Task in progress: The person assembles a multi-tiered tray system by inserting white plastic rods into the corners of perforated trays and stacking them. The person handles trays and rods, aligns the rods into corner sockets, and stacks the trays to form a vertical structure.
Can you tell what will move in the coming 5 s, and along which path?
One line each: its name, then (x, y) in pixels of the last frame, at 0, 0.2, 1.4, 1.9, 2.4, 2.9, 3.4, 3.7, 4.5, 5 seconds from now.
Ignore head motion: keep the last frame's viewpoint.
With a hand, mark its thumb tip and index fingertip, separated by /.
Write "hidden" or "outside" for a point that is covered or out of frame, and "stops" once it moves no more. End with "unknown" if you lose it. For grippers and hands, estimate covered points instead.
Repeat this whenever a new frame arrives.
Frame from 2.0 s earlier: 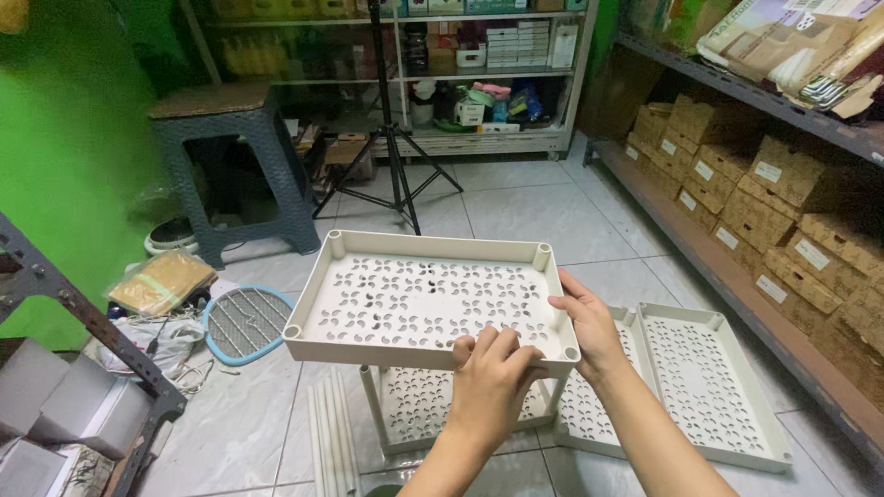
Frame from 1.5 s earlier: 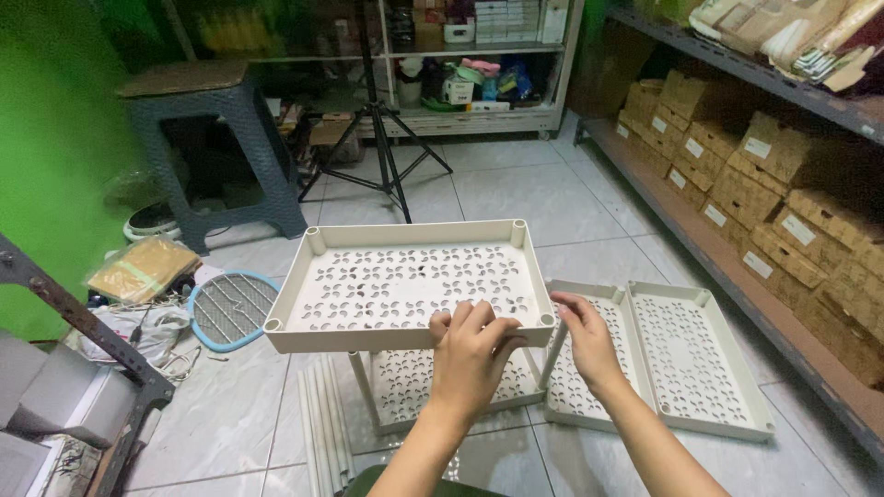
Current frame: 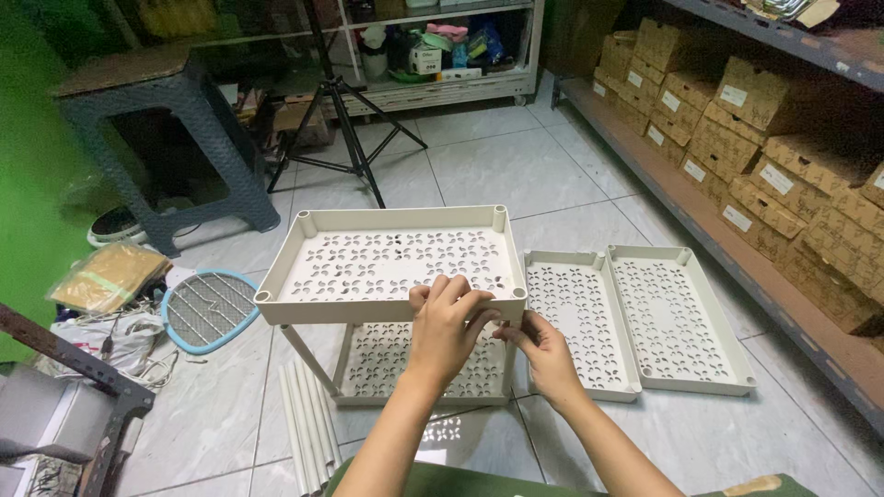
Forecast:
white perforated tray: (396, 265) (397, 266) (401, 267) (404, 265) (405, 258) (402, 264) (411, 257) (413, 253) stops
white tray with four upright rods: (421, 359) (422, 360) (423, 360) (421, 360) (409, 361) (405, 367) (419, 359) (412, 350) (428, 365) (428, 364)
left hand: (497, 314)/(489, 301) (495, 316)/(490, 303) (494, 321)/(489, 309) (496, 326)/(488, 313) (509, 346)/(498, 314) (500, 357)/(491, 326) (449, 348)/(443, 334) (488, 323)/(485, 298) (431, 336)/(431, 320) (481, 329)/(503, 304)
right hand: (508, 331)/(501, 320) (508, 330)/(501, 321) (540, 303)/(500, 309) (527, 300)/(503, 313) (510, 323)/(495, 324) (514, 293)/(506, 274) (482, 317)/(482, 297) (501, 301)/(503, 280) (493, 333)/(502, 282) (494, 337)/(503, 285)

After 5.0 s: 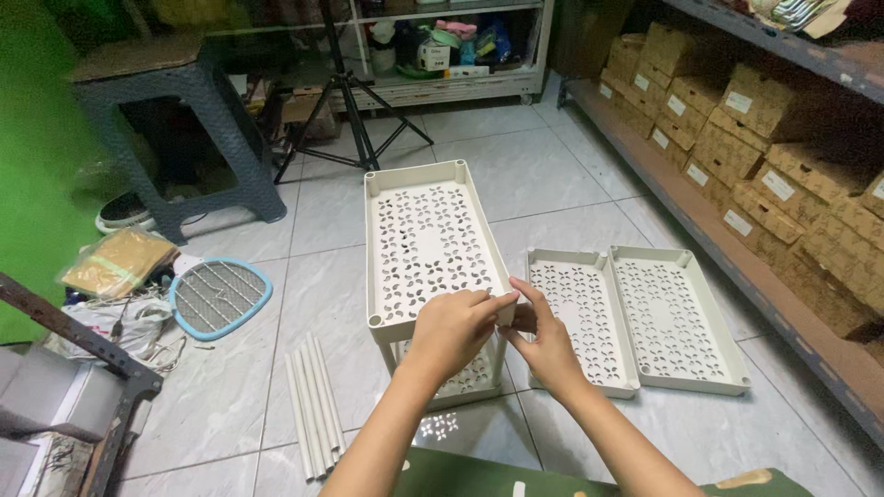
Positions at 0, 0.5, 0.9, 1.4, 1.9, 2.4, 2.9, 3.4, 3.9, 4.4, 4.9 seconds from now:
white perforated tray: (430, 243) (430, 242) (429, 243) (432, 246) (432, 246) (435, 250) (442, 251) (456, 256) (456, 256) (454, 262) (432, 260)
white tray with four upright rods: (445, 352) (444, 351) (442, 352) (438, 357) (435, 355) (438, 355) (442, 355) (457, 356) (467, 346) (461, 351) (443, 353)
left hand: (492, 321)/(515, 296) (488, 327)/(514, 300) (488, 328)/(512, 305) (503, 327)/(488, 306) (466, 335)/(451, 330) (456, 331)/(449, 321) (455, 319)/(452, 307) (442, 323)/(441, 311) (462, 310)/(460, 299) (439, 314)/(428, 306) (466, 319)/(459, 304)
right hand: (502, 330)/(513, 279) (503, 331)/(510, 284) (515, 323)/(501, 277) (501, 314)/(484, 290) (474, 314)/(471, 292) (475, 299)/(472, 276) (466, 308)/(470, 289) (454, 314)/(459, 297) (510, 287)/(509, 273) (497, 310)/(501, 297) (501, 314)/(505, 305)

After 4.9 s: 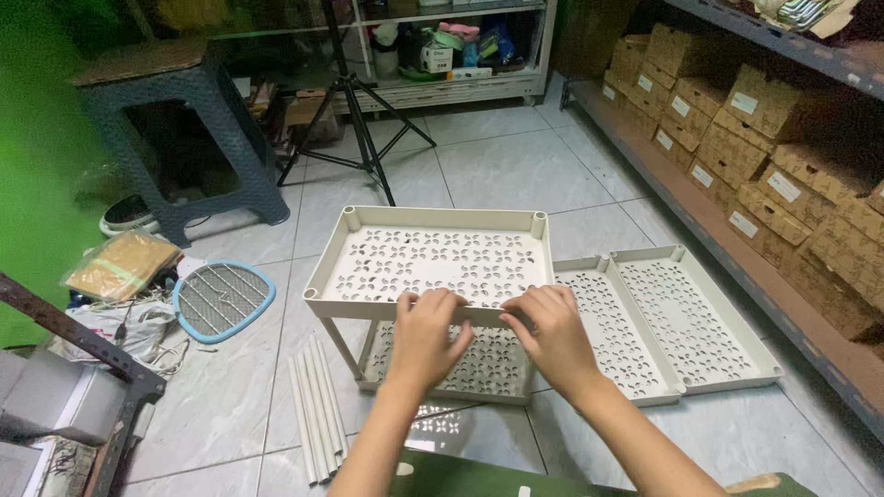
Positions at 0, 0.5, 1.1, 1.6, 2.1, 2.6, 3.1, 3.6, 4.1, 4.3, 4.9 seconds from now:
white perforated tray: (434, 265) (422, 260) (419, 257) (421, 258) (429, 259) (438, 255) (437, 252) (445, 246) stops
white tray with four upright rods: (446, 359) (437, 356) (434, 355) (433, 355) (439, 353) (454, 352) (458, 355) stops
left hand: (469, 325)/(462, 309) (474, 329)/(463, 308) (503, 324)/(493, 315) (504, 326)/(494, 318) (493, 338)/(482, 326) (489, 342)/(481, 325) (473, 333)/(478, 319) (490, 331)/(489, 313) stops
right hand: (504, 319)/(508, 310) (516, 330)/(518, 302) (543, 303)/(519, 299) (521, 309)/(521, 302) (528, 303)/(528, 274) (501, 321)/(507, 311) (515, 315)/(515, 297) (516, 323)/(515, 293) (529, 333)/(540, 292) (545, 301)/(533, 288) (537, 298)/(531, 288)

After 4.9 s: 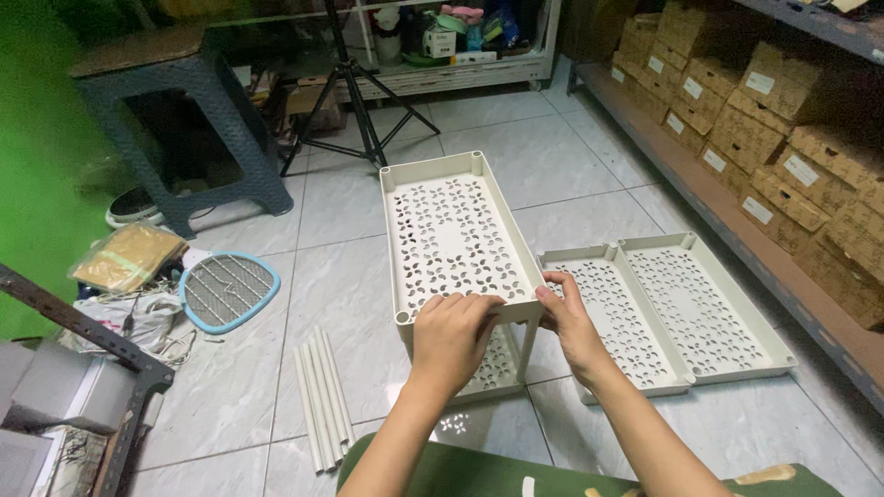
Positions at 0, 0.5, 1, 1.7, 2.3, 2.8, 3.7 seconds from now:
white perforated tray: (452, 236) (452, 237) (448, 238) (447, 237) (461, 235) (457, 237) (479, 236)
left hand: (498, 318)/(497, 304) (496, 319)/(484, 309) (508, 320)/(496, 312) (506, 320)/(496, 308) (443, 315)/(438, 304) (399, 301)/(415, 302) (441, 300)/(449, 284)
right hand: (543, 288)/(538, 279) (534, 272)/(531, 269) (511, 252)/(519, 255) (514, 253)/(518, 253) (528, 251)/(534, 239) (418, 284)/(426, 288) (449, 287)/(461, 291)

